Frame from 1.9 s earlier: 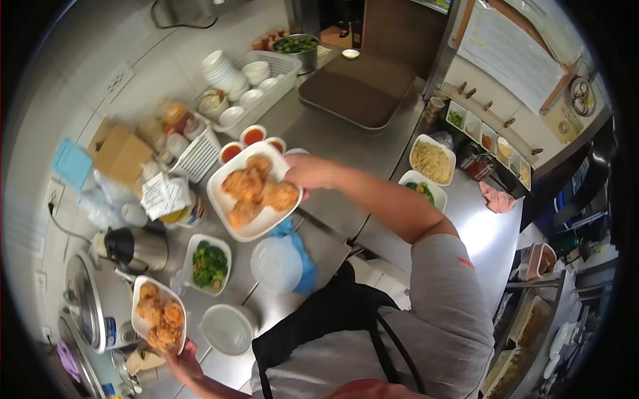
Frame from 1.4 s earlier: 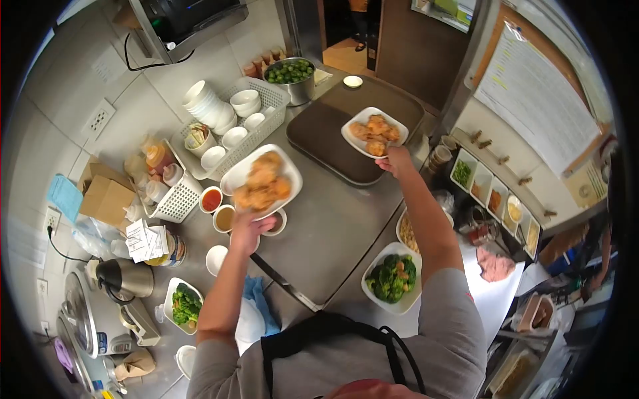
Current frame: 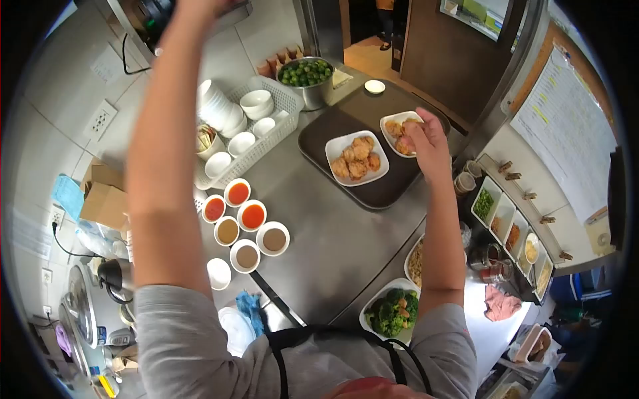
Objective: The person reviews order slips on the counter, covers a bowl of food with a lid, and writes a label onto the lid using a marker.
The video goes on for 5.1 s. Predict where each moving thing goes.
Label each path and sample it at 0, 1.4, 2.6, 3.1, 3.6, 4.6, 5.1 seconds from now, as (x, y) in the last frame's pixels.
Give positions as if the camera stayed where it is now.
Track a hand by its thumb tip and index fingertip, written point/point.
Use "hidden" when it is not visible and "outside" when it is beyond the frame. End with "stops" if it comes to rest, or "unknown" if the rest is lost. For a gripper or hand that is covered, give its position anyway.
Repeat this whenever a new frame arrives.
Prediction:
long white order slip: hidden (331, 240) (282, 83) hidden hidden hidden hidden
round paper tub with clear lid: (186, 368) (186, 368) (186, 368) hidden hidden (187, 382) (186, 382)

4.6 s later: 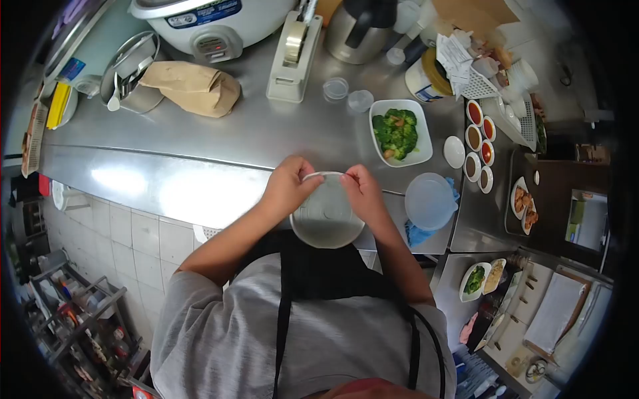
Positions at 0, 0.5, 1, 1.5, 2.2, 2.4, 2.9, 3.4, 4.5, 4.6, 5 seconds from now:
round paper tub with clear lid: (327, 210) (316, 207) (317, 203) (323, 199) (328, 193) (329, 192) (329, 192) (329, 192) (320, 180) (316, 171) (329, 172)
left hand: (318, 178)/(309, 175) (299, 182)/(304, 174) (298, 176)/(307, 170) (299, 167)/(306, 159) (312, 157)/(315, 156) (298, 123)/(306, 128) (277, 93)/(286, 99) (289, 88)/(285, 96) (300, 146)/(300, 145) (289, 136)/(290, 133) (299, 152)/(304, 150)
right hand: (344, 178)/(348, 178) (338, 177)/(342, 179) (314, 167)/(314, 164) (357, 170)/(351, 171) (337, 146)/(339, 148) (312, 79)/(311, 87) (272, 123)/(277, 129) (267, 216)/(276, 219) (340, 210)/(344, 201) (345, 207)/(354, 193) (352, 191)/(357, 171)

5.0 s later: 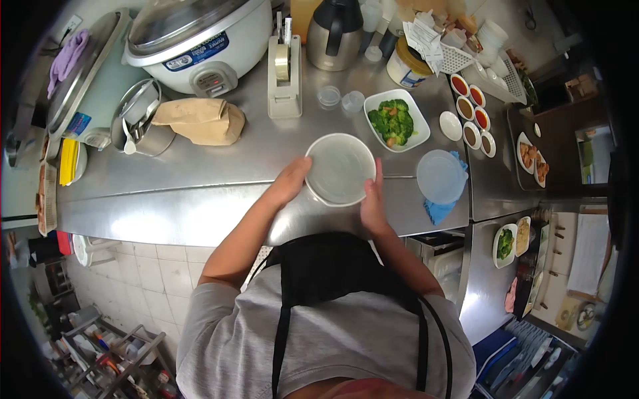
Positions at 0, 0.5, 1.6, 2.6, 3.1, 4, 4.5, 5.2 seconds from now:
round paper tub with clear lid: (340, 170) (331, 174) (312, 168) stops
white marker pen: (288, 30) (287, 22) (368, 177) (351, 155) (352, 164) (354, 173) (362, 170) (359, 169)
black marker cap: hidden hidden (336, 201) (283, 175) stops
left hand: (310, 157)/(314, 156) (310, 28)/(294, 26) (343, 209)/(341, 199) (305, 179)/(300, 179) stops
right hand: (365, 180)/(366, 163) (357, 168)/(353, 156) (342, 182)/(342, 188) (319, 165)/(329, 161) (318, 173)/(327, 170) (326, 170)/(333, 169) (332, 172)/(339, 169) (327, 172)/(334, 169)

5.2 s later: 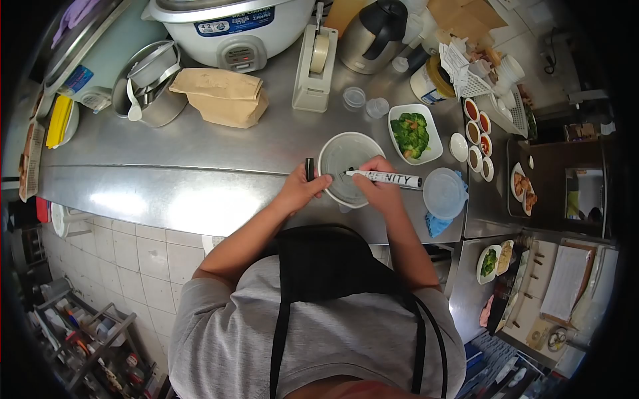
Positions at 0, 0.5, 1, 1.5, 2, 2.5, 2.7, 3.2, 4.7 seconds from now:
round paper tub with clear lid: (352, 170) (352, 170) (352, 170) (352, 170) (352, 170) (352, 170) (352, 170) (352, 170) (225, 178)
white marker pen: (385, 178) (376, 181) (397, 173) (392, 175) (395, 171) (401, 168) (399, 168) (394, 171) (422, 171)
black marker cap: (310, 169) (310, 169) (310, 169) (309, 168) (309, 169) (309, 169) (309, 169) (309, 169) (179, 185)
right hand: (355, 176)/(363, 174) (351, 177)/(358, 177) (369, 169)/(377, 170) (366, 172)/(373, 172) (370, 168)/(377, 169) (373, 166)/(381, 166) (372, 166)/(380, 166) (369, 169)/(377, 168) (398, 169)/(404, 165)

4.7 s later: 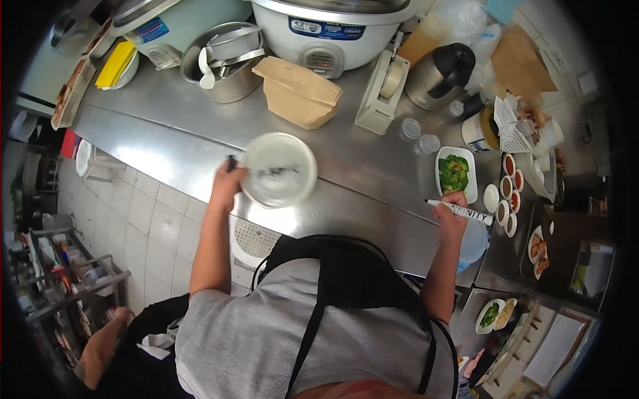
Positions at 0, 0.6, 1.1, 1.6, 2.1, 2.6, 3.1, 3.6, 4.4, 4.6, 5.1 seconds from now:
round paper tub with clear lid: (278, 171) (206, 122) stops
white marker pen: (460, 210) (429, 197) (412, 208) (423, 116) (410, 46) (455, 76) (455, 76) hidden hidden hidden hidden
black marker cap: (232, 163) (295, 177) (367, 206) (396, 127) hidden hidden hidden hidden hidden hidden hidden
left hand: (246, 170)/(246, 164) (305, 177)/(298, 185) (377, 216)/(372, 209) (384, 162)/(381, 147) (373, 156)/(372, 149) (370, 154)/(370, 152) (383, 164)/(384, 162) (465, 252)/(465, 251) (461, 266)/(460, 263) (460, 265)/(459, 263) (461, 266)/(465, 259)
right hand: (439, 204)/(446, 201) (413, 191)/(411, 191) (412, 202)/(412, 202) (416, 102)/(424, 113) (397, 53)/(407, 55) (479, 175)/(472, 175) (488, 300)/(475, 295) (470, 311)/(467, 313) stops

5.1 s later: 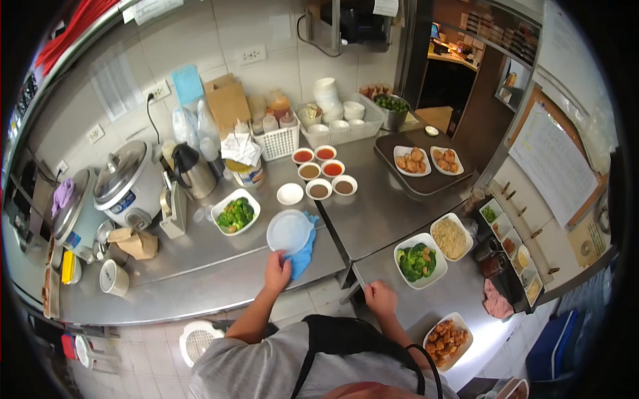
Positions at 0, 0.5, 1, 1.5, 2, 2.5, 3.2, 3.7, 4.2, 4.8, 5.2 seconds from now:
white dish of orange glazed food: (446, 341) (446, 341) (446, 341) (462, 314) (474, 289) stops
left hand: (288, 261)/(285, 253) (290, 261)/(287, 251) (291, 262)/(288, 252) (291, 262)/(288, 253) (290, 262)/(288, 254) (291, 263)/(287, 254) (291, 263)/(287, 254) (291, 262)/(288, 254) (288, 258)/(286, 248) (309, 260)/(308, 248) (295, 265)/(293, 251)
right hand: (368, 287)/(373, 290) (369, 286)/(372, 288) (407, 358)/(412, 354) (450, 331)/(450, 330) (456, 304)/(459, 302) (407, 301)/(408, 297) (408, 299)/(400, 307) (400, 303)/(399, 309) (408, 316)/(406, 317) (453, 360)/(452, 361) (456, 354)/(456, 354)

